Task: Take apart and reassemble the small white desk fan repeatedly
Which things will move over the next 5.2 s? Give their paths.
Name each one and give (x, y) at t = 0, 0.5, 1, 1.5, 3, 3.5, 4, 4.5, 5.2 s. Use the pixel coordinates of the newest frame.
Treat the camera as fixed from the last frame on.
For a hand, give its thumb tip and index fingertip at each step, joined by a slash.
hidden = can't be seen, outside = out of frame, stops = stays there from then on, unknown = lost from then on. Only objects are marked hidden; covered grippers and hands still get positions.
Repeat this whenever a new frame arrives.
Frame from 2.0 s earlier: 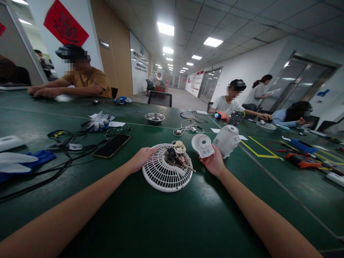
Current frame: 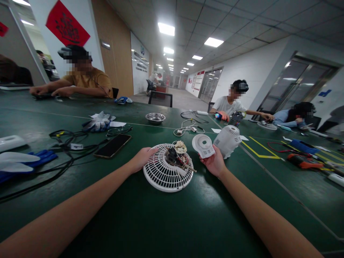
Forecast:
right hand: (212, 146)/(204, 146) (212, 146)/(203, 146) (212, 146)/(204, 146) (212, 146)/(204, 146) (212, 146)/(203, 146) (212, 145)/(204, 146) (212, 145)/(204, 145) (208, 147)/(207, 146) (201, 153)/(208, 141)

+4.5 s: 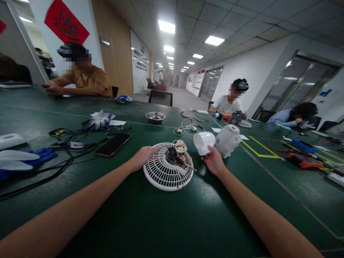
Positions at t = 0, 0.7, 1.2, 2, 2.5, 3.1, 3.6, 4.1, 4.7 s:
small white vented motor cover: (204, 143) (201, 144) (200, 144) (200, 144) (200, 144) (199, 145) (198, 146) (197, 147) (184, 144)
left hand: (159, 148)/(160, 151) (159, 148)/(160, 151) (159, 148)/(160, 151) (159, 148)/(159, 151) (159, 148)/(160, 151) (159, 148)/(159, 151) (159, 148)/(160, 151) (159, 148)/(159, 151) (167, 159)/(170, 148)
right hand: (208, 146)/(207, 145) (200, 152)/(208, 140) (200, 153)/(207, 140) (200, 152)/(208, 140) (202, 150)/(208, 143) (203, 149)/(203, 144) (201, 151)/(206, 144) (200, 152)/(205, 144) (190, 154)/(197, 141)

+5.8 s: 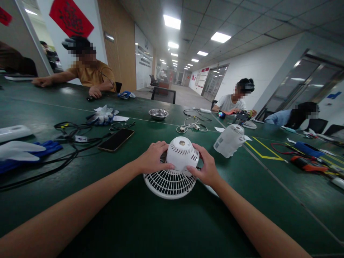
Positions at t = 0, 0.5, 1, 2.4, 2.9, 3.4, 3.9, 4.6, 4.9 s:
white round fan grille with motor: (170, 175) (169, 176) (169, 176) (174, 170) (175, 170) (175, 168) (173, 164) (179, 154) (181, 156)
small white vented motor cover: (182, 153) (181, 154) (182, 154) (182, 155) (183, 156) (185, 152) (185, 151) (190, 149) (196, 148)
left hand: (175, 167)/(174, 151) (175, 168)/(173, 152) (176, 168)/(172, 154) (177, 175)/(178, 139) (179, 174)/(180, 142) (176, 159)/(177, 139) (158, 141)/(159, 141) (168, 149)/(167, 148) (168, 150)/(167, 149)
right hand: (187, 166)/(192, 145) (188, 166)/(191, 143) (185, 167)/(190, 142) (189, 174)/(189, 145) (184, 173)/(190, 143) (188, 166)/(195, 140) (186, 167)/(197, 139) (195, 153)/(188, 154) (199, 152)/(202, 141)

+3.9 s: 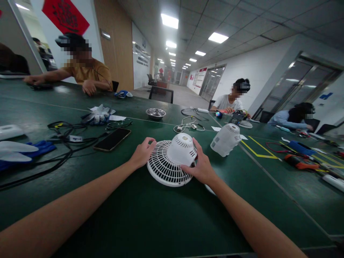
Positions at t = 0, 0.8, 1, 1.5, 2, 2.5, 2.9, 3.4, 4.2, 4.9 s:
white round fan grille with motor: (170, 163) (176, 153) (178, 155) (172, 150) stops
small white vented motor cover: (182, 150) (187, 148) (192, 147) (208, 146) (208, 146) (208, 146) hidden hidden hidden (201, 144)
large white fan base housing: (226, 140) (226, 140) (226, 140) (226, 140) (228, 137) (237, 129) (215, 136) (233, 138) (238, 139) (234, 144)
left hand: (155, 140)/(156, 141) (164, 148)/(163, 147) (165, 149)/(163, 149) (161, 147)/(159, 146) stops
right hand: (183, 166)/(194, 138) (192, 151)/(185, 153) (195, 151)/(198, 140) (213, 148)/(216, 138) (220, 149)/(232, 144) (226, 139)/(237, 139) (210, 144)/(221, 141) (228, 145)/(241, 142) (237, 140)/(254, 136) (199, 153)/(206, 146)

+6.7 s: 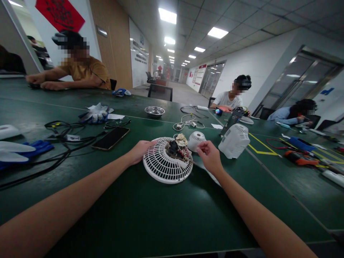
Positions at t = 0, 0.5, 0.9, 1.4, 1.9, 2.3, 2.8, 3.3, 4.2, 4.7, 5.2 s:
white round fan grille with motor: (168, 158) (168, 159) (168, 159) (169, 159) (169, 159) (169, 161) (167, 168) (166, 170) (166, 169) (171, 167) (171, 165)
small white vented motor cover: (197, 141) (197, 141) (197, 141) (198, 142) (203, 139) (183, 140) (178, 149) (177, 150) (177, 151) (176, 153) (176, 154)
left hand: (158, 142)/(160, 145) (158, 142)/(160, 145) (158, 142)/(159, 145) (158, 142)/(159, 146) (158, 142)/(159, 146) (158, 142)/(157, 136) (170, 161)/(169, 146) (171, 162)/(169, 149) (169, 163)/(169, 146) (172, 173)/(172, 134) (173, 170)/(175, 137)
right hand: (198, 149)/(199, 148) (207, 146)/(208, 144) (209, 144)/(210, 143) (200, 149)/(207, 136) (211, 140)/(204, 142) (189, 152)/(197, 136) (184, 162)/(188, 140) (184, 161)/(187, 139) (182, 166)/(187, 139) (184, 170)/(186, 141) (185, 170)/(184, 141)

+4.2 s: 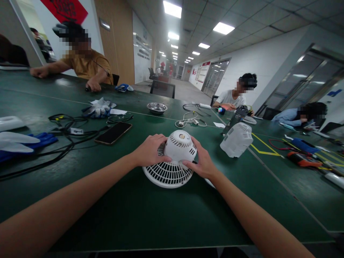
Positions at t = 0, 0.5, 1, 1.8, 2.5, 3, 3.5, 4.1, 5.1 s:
white round fan grille with motor: (168, 166) (173, 163) (173, 162) (174, 162) (171, 158) (176, 153) (180, 144) (181, 147) (176, 145)
small white vented motor cover: (181, 147) (180, 150) (180, 150) (181, 150) (181, 146) (187, 141) (189, 140) (202, 135) (213, 142)
left hand: (171, 159)/(171, 143) (174, 170)/(175, 131) (175, 167)/(177, 134) (177, 169)/(179, 134) (161, 137)/(159, 133) (160, 137)/(161, 134) (163, 137)/(166, 139) (167, 144)/(166, 144) (165, 144)/(162, 143)
right hand: (184, 162)/(190, 136) (186, 167)/(188, 138) (187, 167)/(187, 138) (186, 167)/(188, 139) (180, 162)/(192, 134) (188, 156)/(198, 133) (197, 145)/(187, 146) (203, 143)/(210, 132) (226, 145)/(242, 142)

